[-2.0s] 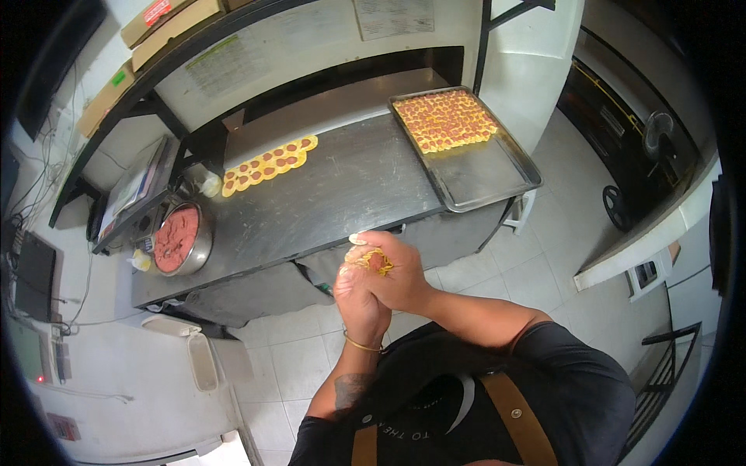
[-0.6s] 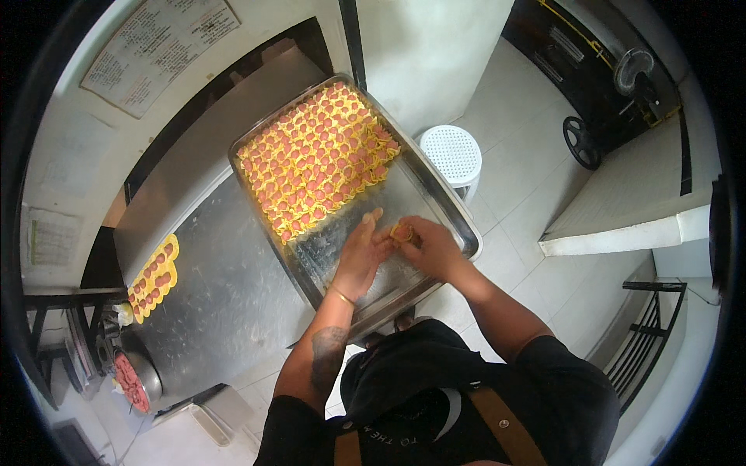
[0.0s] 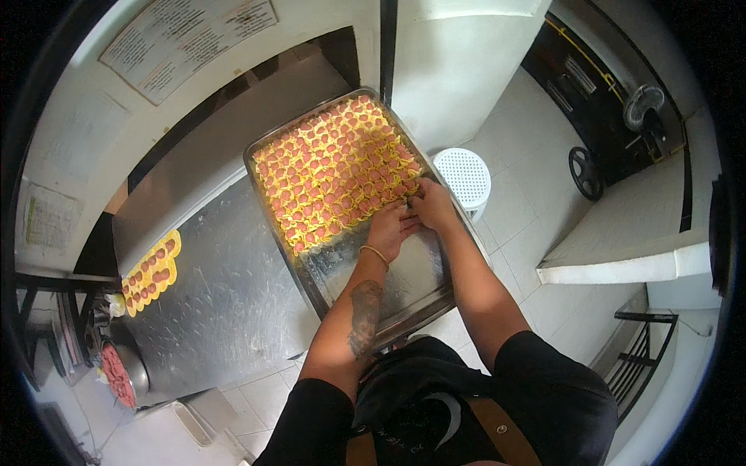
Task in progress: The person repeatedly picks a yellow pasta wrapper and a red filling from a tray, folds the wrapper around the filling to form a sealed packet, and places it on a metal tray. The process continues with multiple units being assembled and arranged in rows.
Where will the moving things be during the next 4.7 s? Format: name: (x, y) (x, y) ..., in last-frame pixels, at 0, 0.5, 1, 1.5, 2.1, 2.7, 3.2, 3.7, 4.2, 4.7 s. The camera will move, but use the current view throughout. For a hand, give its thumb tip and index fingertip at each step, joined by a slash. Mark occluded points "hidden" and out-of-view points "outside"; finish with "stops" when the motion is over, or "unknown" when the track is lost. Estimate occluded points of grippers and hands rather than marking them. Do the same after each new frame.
yellow dumpling wrapper with red filling: (171, 243) (171, 243) (171, 243) (186, 280) (183, 332) (197, 335) (185, 342) (162, 396) (143, 406) (135, 397)
left hand: (405, 208)/(410, 200) (318, 279)/(333, 270) (207, 339)/(216, 330) (211, 316)/(217, 304) (191, 333)/(190, 320) (188, 331)/(188, 318) (184, 344)/(184, 335) (165, 382)/(163, 375) (155, 390)/(150, 385) (153, 382)/(148, 378)
right hand: (413, 195)/(413, 188) (408, 188)/(415, 186) (208, 259)/(201, 253) (206, 278)/(202, 266) (217, 321)/(215, 315) (217, 322)/(209, 308) (206, 332)/(197, 315) (179, 375)/(175, 366) (170, 390)/(163, 384) (161, 385)/(159, 382)

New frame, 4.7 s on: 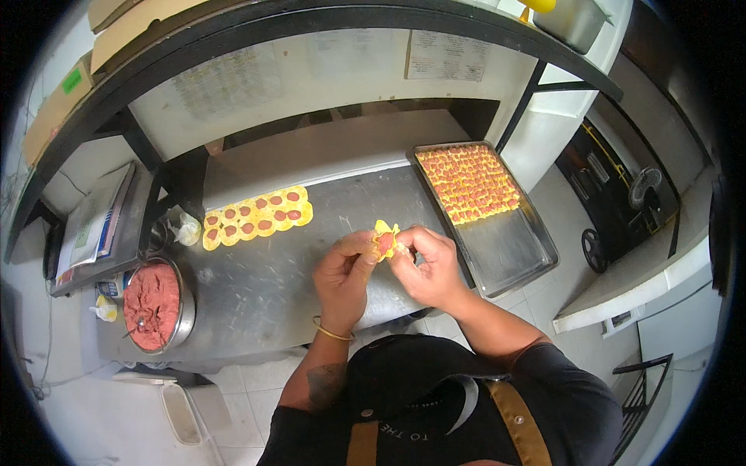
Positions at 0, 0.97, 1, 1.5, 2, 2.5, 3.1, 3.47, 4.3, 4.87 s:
yellow dumpling wrapper with red filling: (385, 241) (476, 241) (484, 239) (526, 242) (529, 231) (521, 203) (526, 203) hidden hidden hidden
left hand: (372, 253)/(372, 245) (458, 245)/(464, 234) (464, 245)/(469, 235) (514, 247)/(519, 244) (504, 217)/(512, 229) (515, 224)/(510, 226) (519, 220)/(513, 220) (495, 246)/(492, 242) (307, 287)/(310, 288) (335, 282)/(335, 282)
right hand: (391, 254)/(396, 247) (449, 243)/(460, 220) (455, 244)/(464, 222) (513, 245)/(522, 238) (530, 243)/(527, 223) (519, 211)/(518, 206) (525, 211)/(525, 204) (506, 229)/(504, 227) (483, 238)/(479, 232) (461, 246)/(456, 240)

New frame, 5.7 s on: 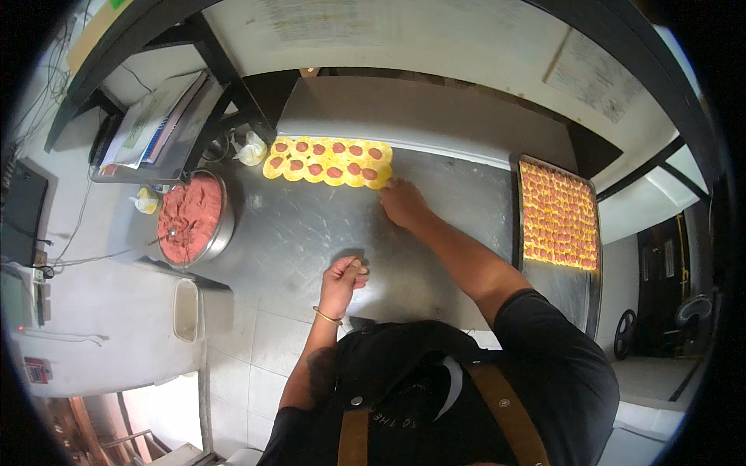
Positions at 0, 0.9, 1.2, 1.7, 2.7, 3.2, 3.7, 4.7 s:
yellow dumpling wrapper with red filling: (372, 175) (371, 236) (396, 251) (447, 294) (351, 361) (334, 379) (369, 368) (520, 310)
left hand: (357, 261)/(361, 261) (356, 228)/(369, 220) (390, 250)/(396, 240) (434, 300)/(438, 298) (332, 365)/(337, 358) (320, 372)/(321, 367) (353, 359)/(381, 340) (493, 310)/(500, 303)
right hand: (388, 199)/(390, 193) (388, 260)/(389, 249) (407, 256)/(407, 240) (460, 289)/(453, 284) (371, 374)/(375, 360) (344, 391)/(350, 392) (335, 375)/(387, 328) (496, 315)/(514, 283)

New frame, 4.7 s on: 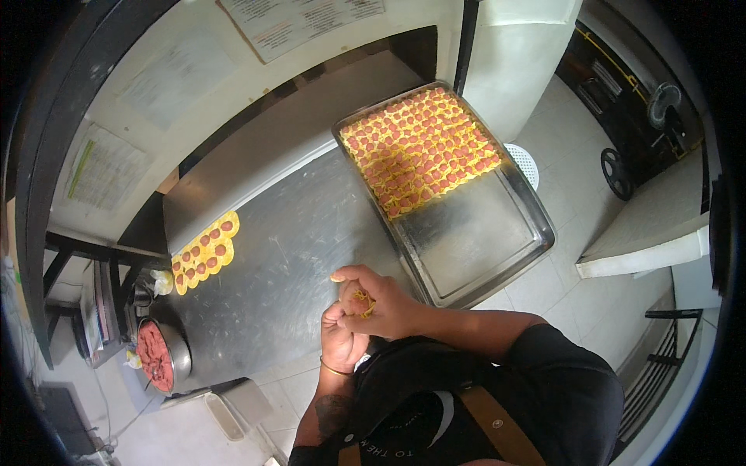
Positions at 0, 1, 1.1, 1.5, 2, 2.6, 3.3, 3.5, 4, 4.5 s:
yellow dumpling wrapper with red filling: (360, 303) (396, 272) (410, 267) (423, 236) (403, 220) (396, 219) stops
yellow dumpling wrapper with red filling: (221, 250) (221, 250) (221, 250) (221, 250) (221, 250) (221, 250) (227, 283) (235, 301) (244, 297) (299, 286)
left hand: (352, 310)/(359, 297) (342, 259)/(377, 253) (362, 246)/(389, 243) (377, 215)/(389, 208) (301, 309)/(317, 298) (250, 315)/(260, 306) (240, 286)/(248, 278) (243, 294)/(251, 288) (241, 295)/(248, 286) (288, 294)/(289, 291)
right hand: (346, 318)/(341, 279) (403, 289)/(400, 253) (416, 282)/(411, 255) (423, 237)/(424, 229) (412, 231)/(412, 221) (367, 238)/(364, 230) (244, 283)/(242, 274) (260, 300)/(258, 292) (258, 290)/(256, 282) (314, 271)/(309, 268)

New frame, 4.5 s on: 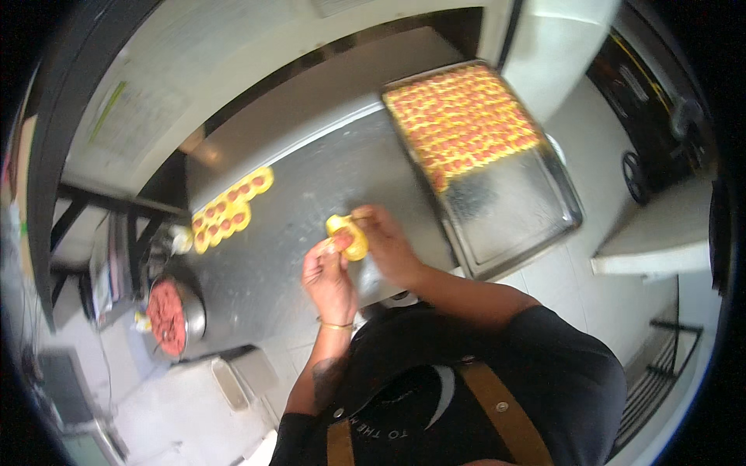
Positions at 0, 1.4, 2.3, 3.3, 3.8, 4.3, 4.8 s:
yellow dumpling wrapper with red filling: (345, 236) (246, 359) (282, 334) (444, 246) (468, 194) (453, 182) hidden
left hand: (330, 247)/(331, 243) (249, 360)/(244, 356) (283, 326)/(286, 324) (391, 237)/(430, 232) (433, 184)/(428, 176) (352, 273)/(352, 265) (284, 278)/(287, 271)
right hand: (359, 223)/(352, 221) (268, 348)/(265, 339) (269, 340)/(265, 301) (422, 259)/(427, 232) (463, 200)/(465, 186) (453, 192)/(458, 185) (420, 198)/(424, 188)

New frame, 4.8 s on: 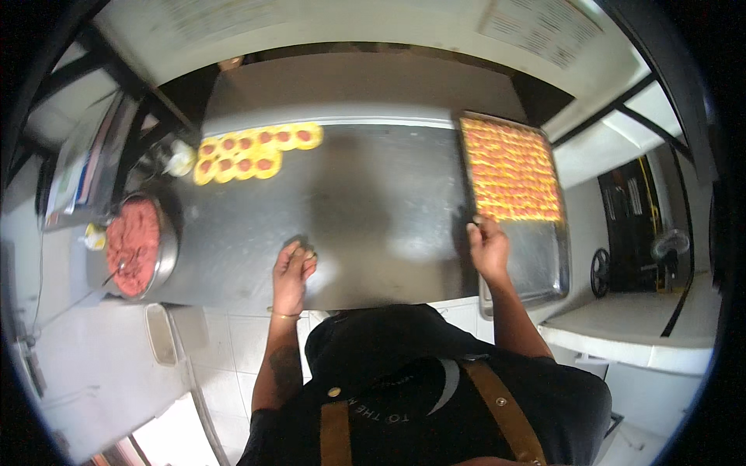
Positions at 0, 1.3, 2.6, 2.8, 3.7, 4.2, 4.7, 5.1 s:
yellow dumpling wrapper with red filling: (305, 135) (333, 255) (396, 284) (360, 275) (358, 269) (406, 284) (485, 287) (501, 271)
left hand: (299, 250)/(301, 243) (315, 249)/(329, 240) (382, 301)/(386, 292) (346, 303)/(350, 301) (345, 285)/(351, 279) (396, 294)/(402, 287) (463, 262)/(482, 262) (493, 239)/(493, 247)
right hand: (464, 227)/(470, 219) (356, 268)/(356, 255) (416, 293)/(407, 278) (383, 300)/(379, 289) (318, 288)/(348, 245) (385, 300)/(409, 272) (477, 285)/(489, 275) (497, 279)/(505, 264)

